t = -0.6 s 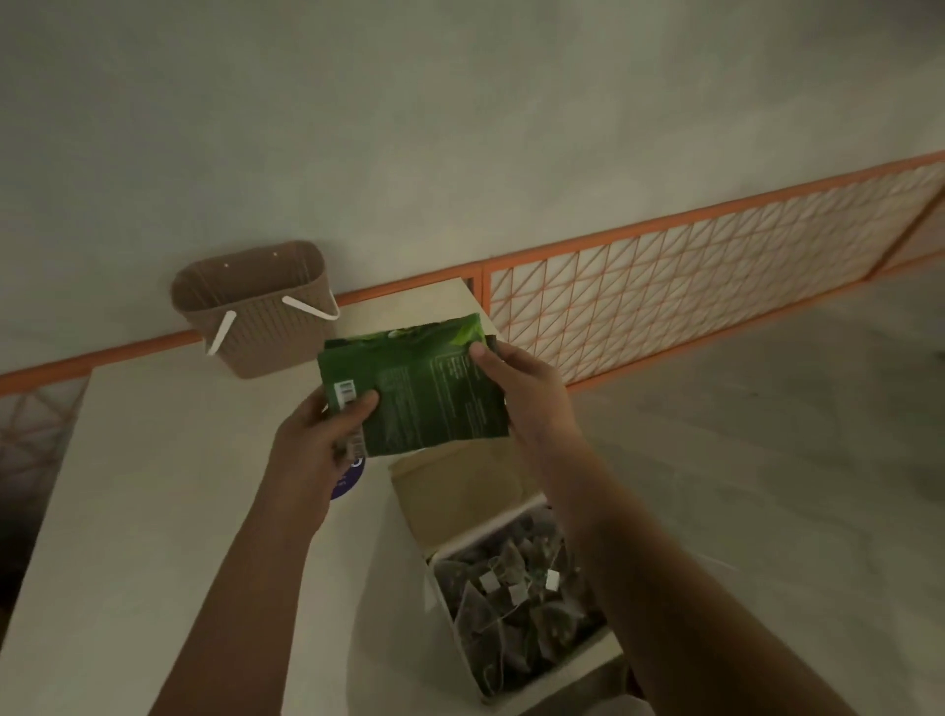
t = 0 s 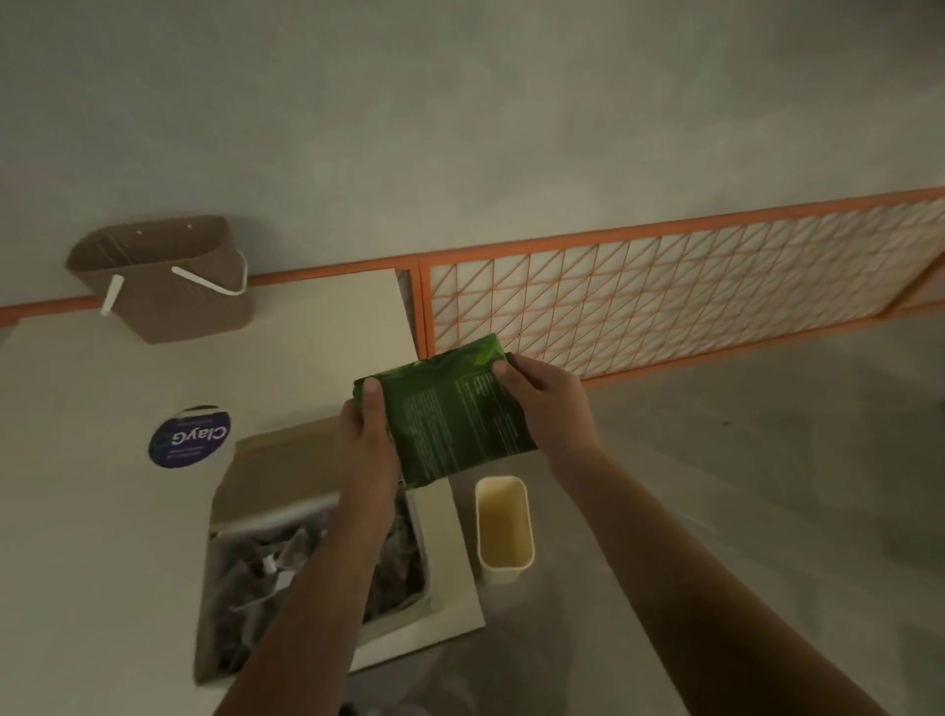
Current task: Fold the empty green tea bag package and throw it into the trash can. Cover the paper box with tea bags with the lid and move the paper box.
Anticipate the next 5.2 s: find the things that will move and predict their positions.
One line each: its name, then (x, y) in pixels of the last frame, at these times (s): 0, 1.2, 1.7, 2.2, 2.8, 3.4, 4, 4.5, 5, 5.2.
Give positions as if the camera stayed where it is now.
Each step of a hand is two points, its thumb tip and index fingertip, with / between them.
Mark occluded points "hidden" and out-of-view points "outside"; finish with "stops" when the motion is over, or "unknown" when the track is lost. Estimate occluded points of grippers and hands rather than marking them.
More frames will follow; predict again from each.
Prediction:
green tea bag package: (446, 412) (554, 413) (551, 477) (521, 503) (507, 528) (501, 540) (501, 540) (501, 540) (501, 540) hidden
lidded cardboard box of tea bags: (303, 561) (303, 561) (303, 561) (303, 561) (303, 561) (303, 561) (303, 561) (303, 561) (340, 562) (339, 562)
left hand: (368, 378)/(387, 388) (537, 387)/(534, 389) (559, 462)/(556, 469) (541, 482)/(539, 488) (509, 519)/(507, 520) (528, 483)/(521, 475) (515, 423)/(507, 417) (362, 488)/(357, 475) (234, 504)/(219, 501) (226, 499)/(222, 504)
right hand: (503, 361)/(488, 379) (617, 380)/(608, 372) (592, 464)/(595, 445) (542, 506)/(544, 494) (534, 510)/(532, 503) (555, 466)/(547, 462) (574, 399)/(561, 403) (471, 448)/(463, 452) (387, 456)/(385, 469) (386, 461)/(390, 464)

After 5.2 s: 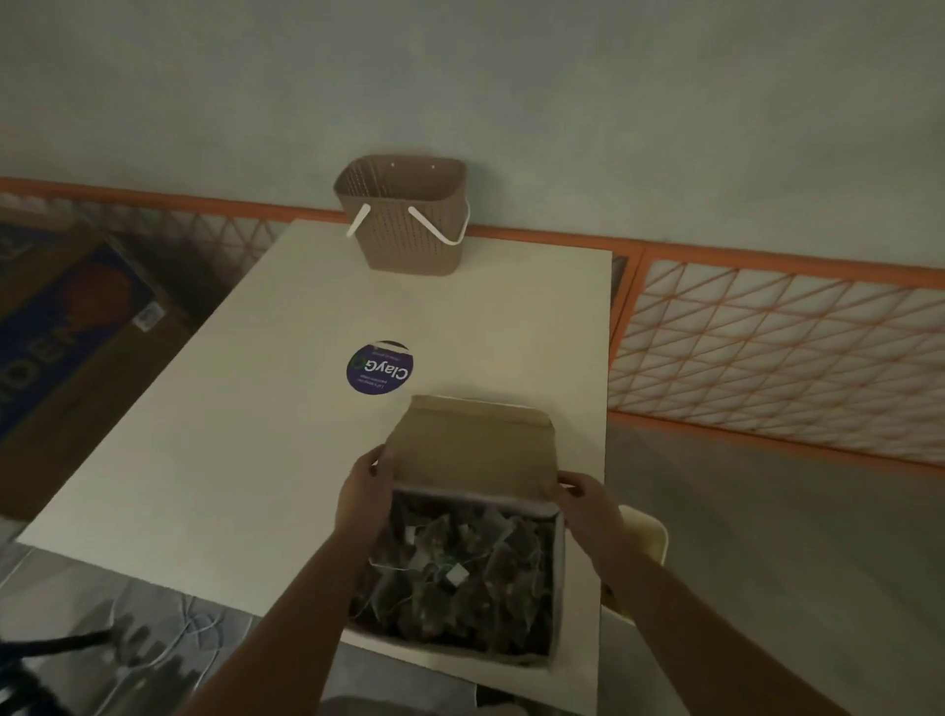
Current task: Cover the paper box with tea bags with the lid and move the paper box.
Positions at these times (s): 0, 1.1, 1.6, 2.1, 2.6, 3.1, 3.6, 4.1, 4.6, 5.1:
lidded cardboard box of tea bags: (462, 546) (455, 534) (464, 521) (464, 518) (457, 499) (402, 425) (375, 399) (339, 365) (324, 339) (321, 319)
left hand: (390, 450)/(386, 447) (307, 495)/(324, 462) (336, 601)/(342, 577) (346, 598)/(362, 582) (336, 580)/(351, 572) (255, 438)/(284, 439) (242, 384)/(258, 395) (207, 345)/(223, 342) (193, 313)/(206, 309) (198, 284)/(204, 279)
right hand: (542, 480)/(544, 481) (592, 525)/(547, 531) (539, 654)/(573, 607) (527, 676)/(557, 606) (520, 638)/(538, 571) (422, 490)/(429, 440) (382, 428)/(388, 389) (337, 370)/(344, 338) (296, 338)/(313, 315) (279, 293)/(290, 301)

